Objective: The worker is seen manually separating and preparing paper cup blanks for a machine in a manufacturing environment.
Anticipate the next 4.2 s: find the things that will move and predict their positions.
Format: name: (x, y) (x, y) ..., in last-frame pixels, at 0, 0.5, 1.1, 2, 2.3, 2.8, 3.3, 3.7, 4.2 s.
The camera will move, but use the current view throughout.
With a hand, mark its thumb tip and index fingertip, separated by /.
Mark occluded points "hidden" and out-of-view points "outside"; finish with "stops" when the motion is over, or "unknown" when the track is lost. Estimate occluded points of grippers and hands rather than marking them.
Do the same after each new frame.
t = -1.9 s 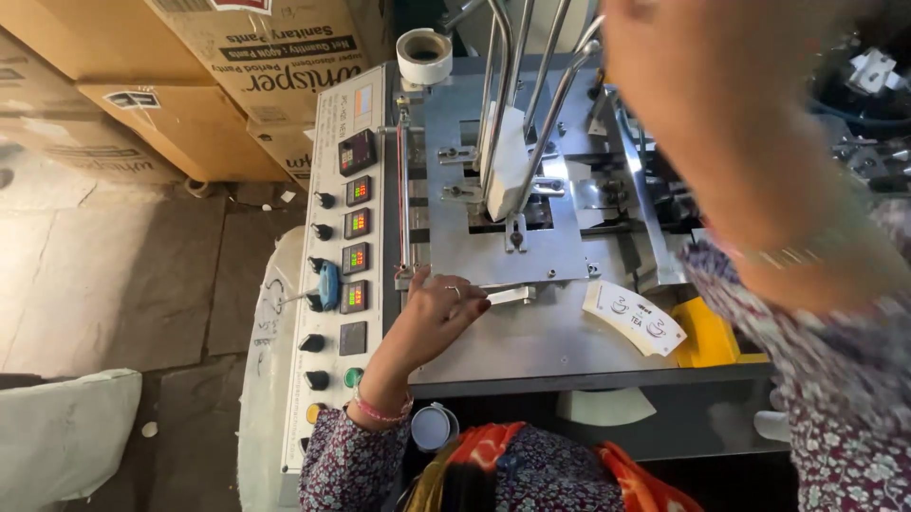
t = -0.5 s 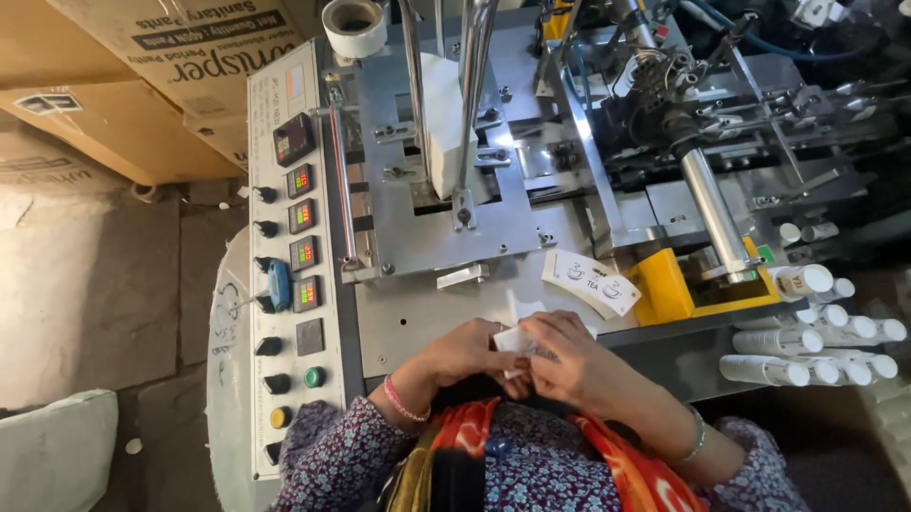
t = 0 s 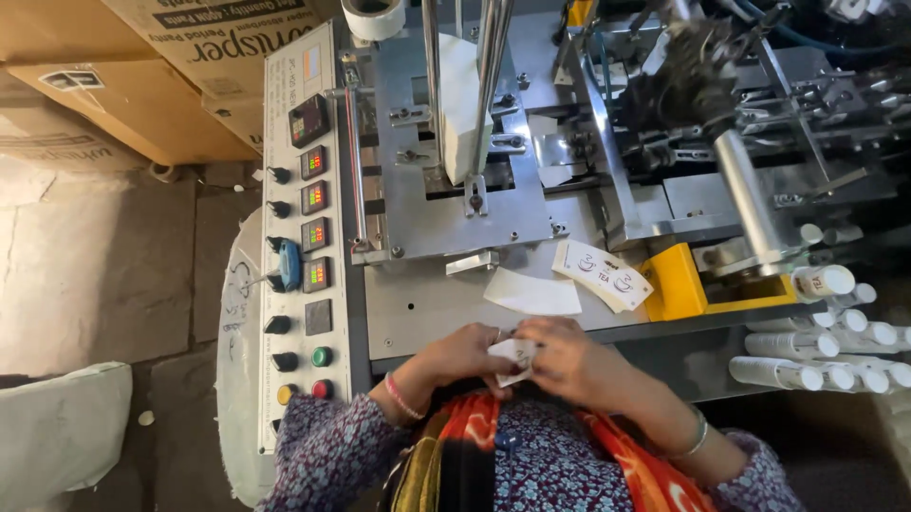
stack of printed paper cup blanks: (512, 358) (525, 374) (540, 326) (543, 369) (531, 366) (529, 329) (506, 309) (509, 307) (513, 303)
single white paper cup blank: (532, 293) (533, 333) hidden hidden hidden hidden hidden hidden hidden
thin bundle of paper cup blanks: hidden hidden hidden hidden hidden hidden hidden (589, 257) (549, 352)
left hand: (514, 368)/(519, 362) (490, 382)/(507, 362) (522, 337)/(528, 326) (539, 388)/(532, 365) (534, 384)/(523, 364) (523, 337)/(524, 346) (485, 298)/(484, 291) (493, 298)/(496, 296) (532, 370)/(536, 356)
right hand: (539, 378)/(542, 364) (577, 351)/(556, 333) (552, 353)/(548, 327) (559, 366)/(552, 356) (519, 354)/(547, 348) (538, 349)/(541, 315) (585, 284)/(590, 266) (599, 281)/(602, 271) (570, 356)/(569, 328)

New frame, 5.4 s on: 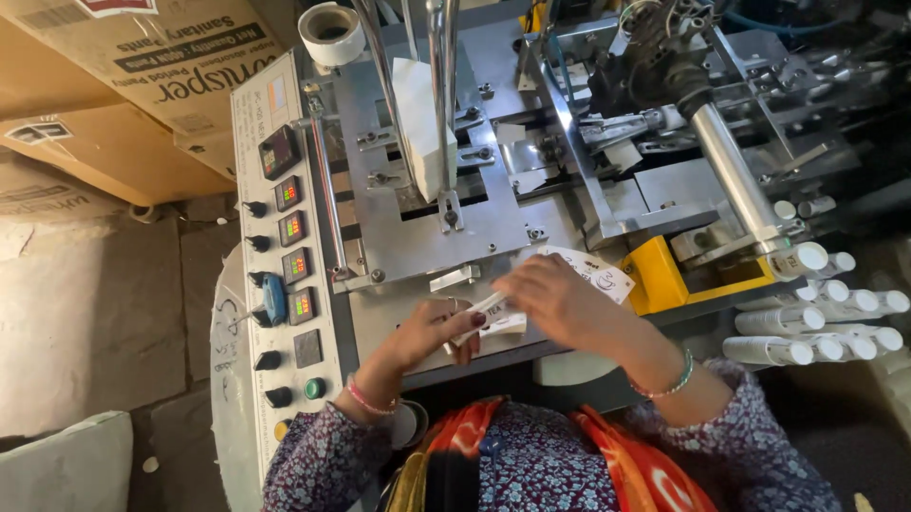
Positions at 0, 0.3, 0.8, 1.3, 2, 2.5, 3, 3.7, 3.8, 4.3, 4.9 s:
small stack of TEA-printed cup blanks: (591, 274) (591, 274) (591, 274) (591, 274) (591, 274) (591, 274) (571, 277) (522, 355) (536, 364) (520, 391) (504, 378)
thin bundle of paper cup blanks: hidden hidden (572, 263) (522, 373) (509, 381) (481, 306) hidden hidden hidden hidden hidden
left hand: (476, 326)/(484, 333) (486, 343)/(467, 304) (479, 322)/(476, 319) (511, 390)/(503, 381) (516, 396)/(507, 379) (483, 324)/(484, 333) (488, 335)/(466, 301) (521, 375)/(527, 370) (514, 381)/(514, 374) (537, 426)/(516, 405) (506, 389)/(514, 368)
right hand: (507, 323)/(496, 295) (507, 312)/(509, 297) (580, 297)/(584, 281) (544, 394)/(536, 366) (503, 365)/(523, 359) (503, 314)/(491, 293) (560, 291)/(563, 273) (544, 380)/(543, 364) (551, 359)/(548, 329) (549, 397)/(542, 380) (497, 357)/(520, 359)

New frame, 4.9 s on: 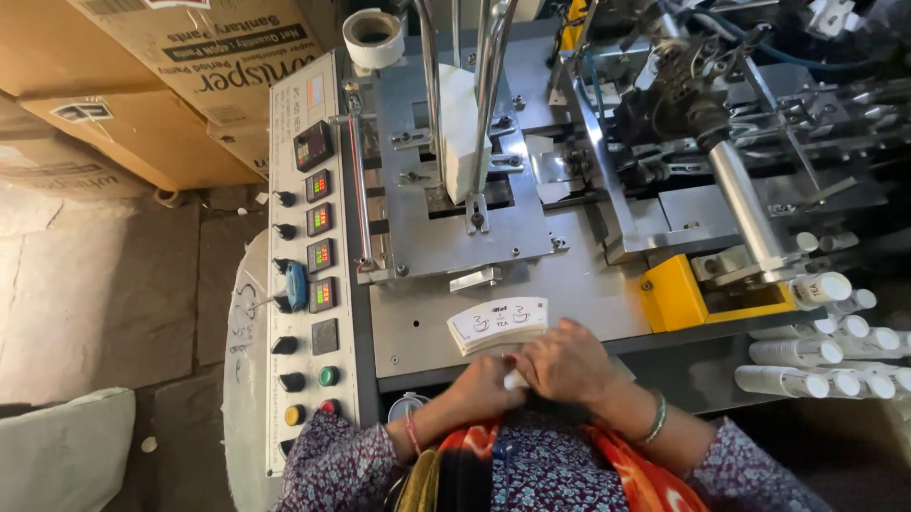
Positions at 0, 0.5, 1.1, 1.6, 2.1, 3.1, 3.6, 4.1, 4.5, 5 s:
stack of printed paper cup blanks: (498, 323) (508, 334) (514, 331) (525, 319) (499, 274) outside (441, 98) hidden hidden hidden
left hand: (520, 393)/(529, 373) (499, 351)/(486, 326) (495, 340)/(499, 308) (505, 337)/(496, 303) (454, 283)/(458, 239) (397, 278)/(413, 276) (435, 290)/(437, 291) (459, 165)/(451, 170) (495, 249)/(482, 253) (651, 339)/(648, 334)
right hand: (514, 358)/(536, 362) (515, 344)/(513, 309) (538, 337)/(523, 303) (523, 350)/(523, 275) (502, 317)/(506, 282) (528, 39)/outside (473, 104)/(479, 93) (655, 345)/(649, 326) (834, 363)/(813, 349) outside

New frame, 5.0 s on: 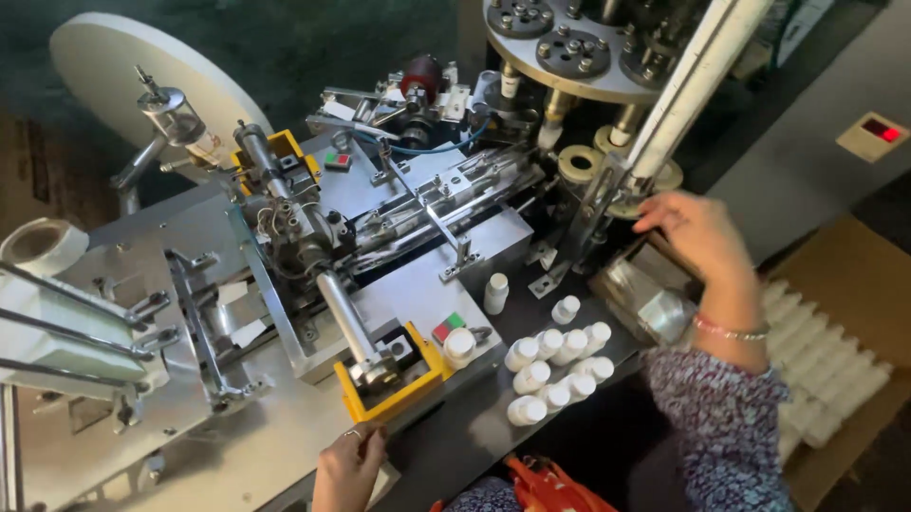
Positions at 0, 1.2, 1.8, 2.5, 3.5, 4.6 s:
long stack of nested paper cups: hidden (715, 172) (531, 305) (490, 268) (479, 285) (479, 285)
thick stack of paper cup blanks: (343, 486) (343, 486) (343, 486) (343, 486) (326, 502) (362, 492)
left hand: (377, 433)/(379, 427) (460, 404)/(459, 404) (464, 404)/(462, 402) (434, 433)/(432, 431) outside (338, 510)/outside
right hand: (651, 214)/(639, 212) (724, 245)/(725, 229) (572, 317)/(565, 286) (490, 288)/(488, 260) (570, 284)/(559, 272) (396, 485)/(414, 468)

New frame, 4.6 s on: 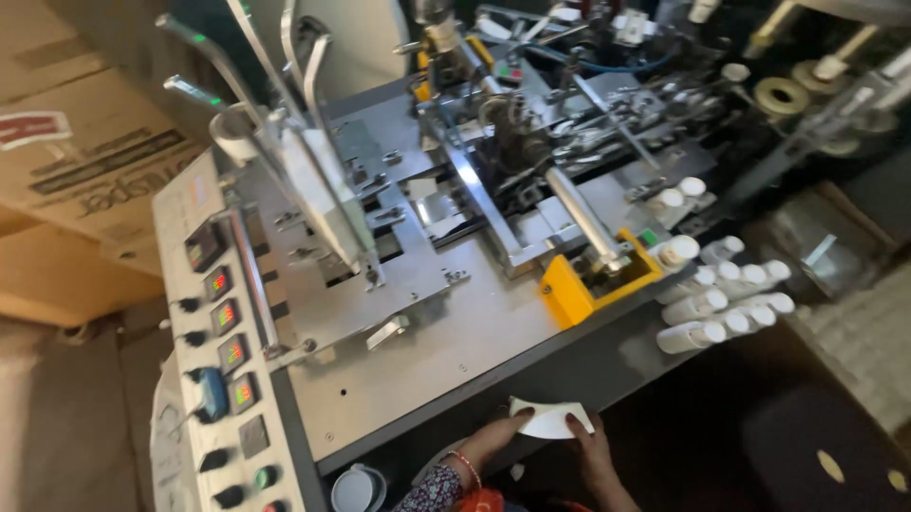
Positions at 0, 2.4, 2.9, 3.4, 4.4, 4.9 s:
thick stack of paper cup blanks: (551, 420) hidden hidden hidden outside outside
right hand: (566, 417)/(571, 404) outside unknown

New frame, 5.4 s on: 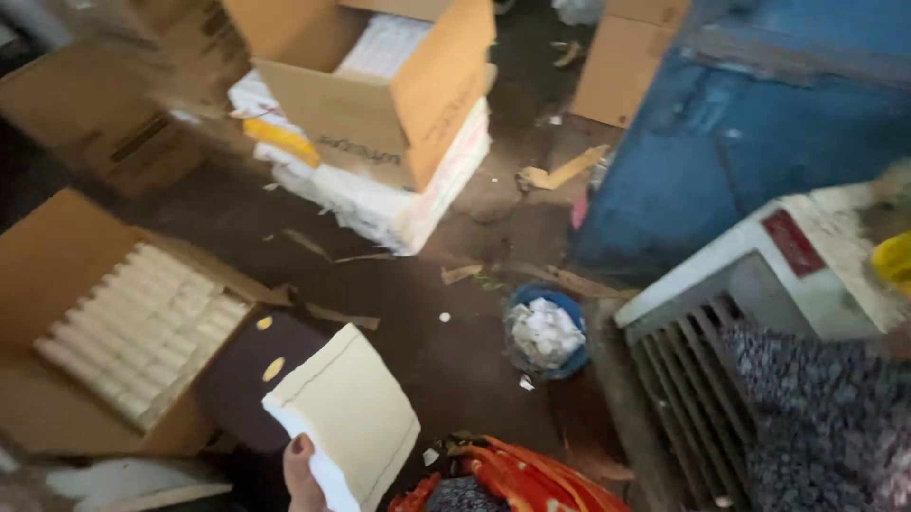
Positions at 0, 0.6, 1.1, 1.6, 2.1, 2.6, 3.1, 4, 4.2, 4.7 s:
thick stack of paper cup blanks: (344, 420) (391, 416) outside outside outside outside outside outside stops
left hand: (319, 432)/(327, 435) (360, 418)/(377, 396) outside outside outside outside outside outside outside outside

